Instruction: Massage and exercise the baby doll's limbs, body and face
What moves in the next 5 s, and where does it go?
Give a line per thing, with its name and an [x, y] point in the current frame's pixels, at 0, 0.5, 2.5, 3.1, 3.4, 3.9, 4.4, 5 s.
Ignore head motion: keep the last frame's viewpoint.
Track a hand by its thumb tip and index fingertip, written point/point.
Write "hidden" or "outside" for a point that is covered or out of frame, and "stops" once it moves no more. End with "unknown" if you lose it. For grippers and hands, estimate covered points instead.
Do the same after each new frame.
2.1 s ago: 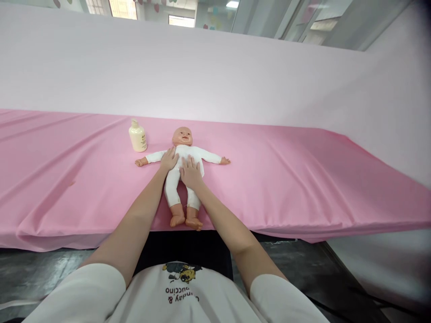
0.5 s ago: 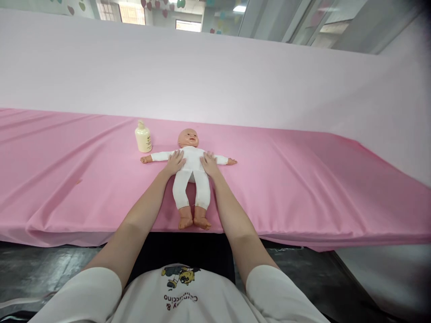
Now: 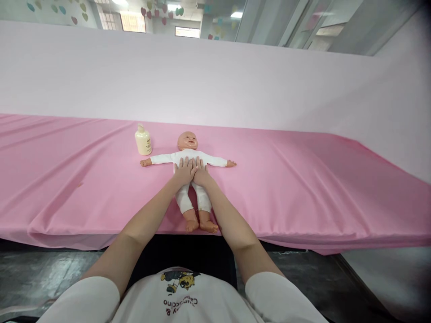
left hand: [195, 168]/[192, 160] [187, 175]/[186, 166] [169, 153]/[158, 147] [172, 160]/[174, 151] [173, 163]/[179, 153] [174, 159]/[168, 148] [168, 153]/[155, 144] [176, 162]/[179, 152]
right hand: [192, 173]/[193, 160] [195, 177]/[196, 168] [216, 155]/[241, 150] [212, 160]/[219, 148] [210, 165]/[203, 156] [213, 158]/[231, 148] [217, 155]/[238, 148] [208, 163]/[208, 151]

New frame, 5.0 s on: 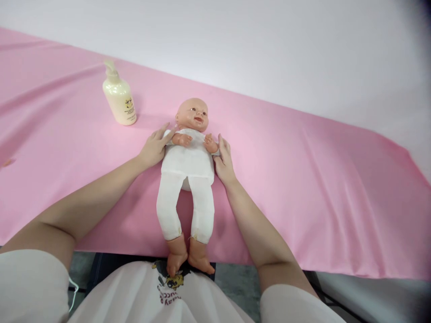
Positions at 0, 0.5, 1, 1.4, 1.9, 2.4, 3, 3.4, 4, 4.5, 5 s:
left hand: [167, 143]/[174, 128] [163, 133]/[152, 110] [162, 131]/[155, 109] [166, 136]/[169, 119] [167, 142]/[178, 132] [162, 136]/[160, 118] [155, 128]/[153, 111] [165, 133]/[161, 121] [174, 142]/[171, 135] [147, 124]/[136, 108] [171, 140]/[178, 131]
right hand: [214, 153]/[217, 134] [232, 147]/[249, 136] [236, 147]/[251, 138] [232, 147]/[245, 133] [212, 153]/[208, 141] [236, 145]/[242, 135] [233, 147]/[242, 131] [216, 151]/[215, 137] [216, 151]/[216, 138] [239, 148]/[251, 138] [215, 152]/[211, 140]

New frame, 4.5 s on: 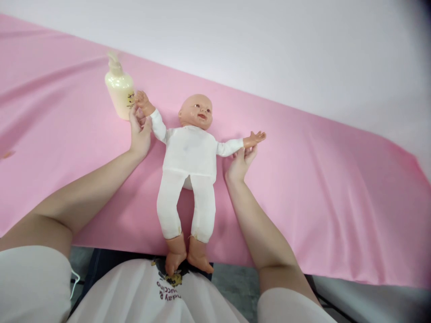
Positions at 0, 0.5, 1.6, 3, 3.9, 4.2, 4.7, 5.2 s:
left hand: [149, 119]/[138, 102] [174, 137]/[181, 128] [163, 130]/[151, 102] [168, 129]/[158, 102] [163, 129]/[154, 104] [161, 127]/[140, 102] [173, 139]/[179, 122] [167, 132]/[155, 105]
right hand: [242, 147]/[255, 138] [218, 151]/[214, 138] [230, 147]/[239, 131] [238, 147]/[241, 135] [234, 146]/[238, 135] [244, 147]/[244, 138] [215, 151]/[218, 136] [234, 146]/[241, 133]

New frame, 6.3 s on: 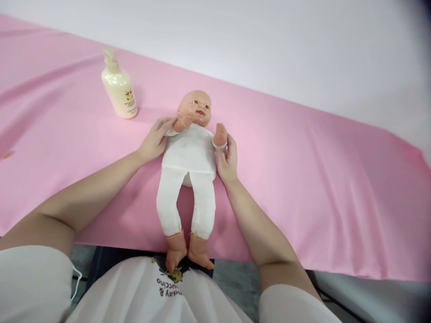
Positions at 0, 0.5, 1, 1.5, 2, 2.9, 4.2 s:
left hand: [170, 135]/[176, 117] [156, 124]/[136, 100] [172, 137]/[181, 124] [163, 128]/[149, 102] [169, 132]/[167, 109] [160, 124]/[146, 101] [154, 121]/[147, 99]
right hand: [219, 148]/[223, 132] [243, 143]/[252, 133] [213, 151]/[212, 137] [236, 143]/[242, 129] [230, 145]/[238, 128] [241, 143]/[247, 136] [239, 144]/[246, 132]

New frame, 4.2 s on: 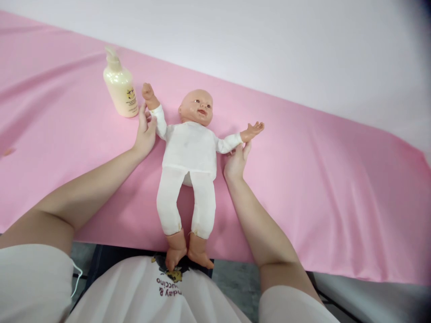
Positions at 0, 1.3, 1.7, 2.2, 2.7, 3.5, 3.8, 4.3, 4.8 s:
left hand: [155, 120]/[148, 98] [174, 134]/[180, 121] [175, 134]/[180, 121] [174, 133]/[180, 121] [175, 135]/[180, 121] [163, 124]/[159, 108] [164, 124]/[160, 109] [170, 128]/[167, 111] [175, 136]/[178, 121]
right hand: [241, 144]/[247, 132] [222, 146]/[222, 130] [224, 146]/[218, 135] [216, 150]/[216, 133] [216, 150]/[217, 132] [235, 142]/[236, 130] [232, 142]/[236, 129] [226, 142]/[231, 126] [215, 147]/[218, 131]

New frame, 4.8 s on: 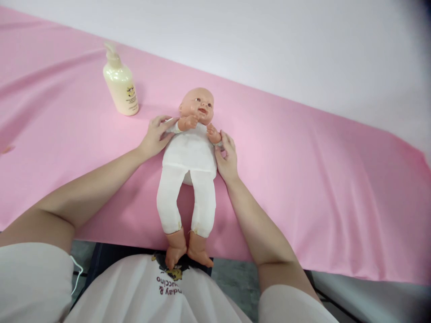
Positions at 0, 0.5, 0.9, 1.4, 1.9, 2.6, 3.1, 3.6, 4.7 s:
left hand: [175, 134]/[179, 120] [175, 134]/[178, 120] [173, 131]/[175, 116] [162, 121]/[154, 103] [169, 132]/[179, 123] [166, 125]/[154, 107] [172, 136]/[183, 124] [168, 123]/[159, 105] [172, 132]/[169, 111]
right hand: [215, 146]/[218, 130] [214, 147]/[217, 131] [217, 145]/[222, 128] [228, 141]/[243, 131] [219, 148]/[216, 132] [232, 141]/[240, 133] [219, 148]/[215, 136] [230, 142]/[243, 134] [217, 143]/[223, 132]

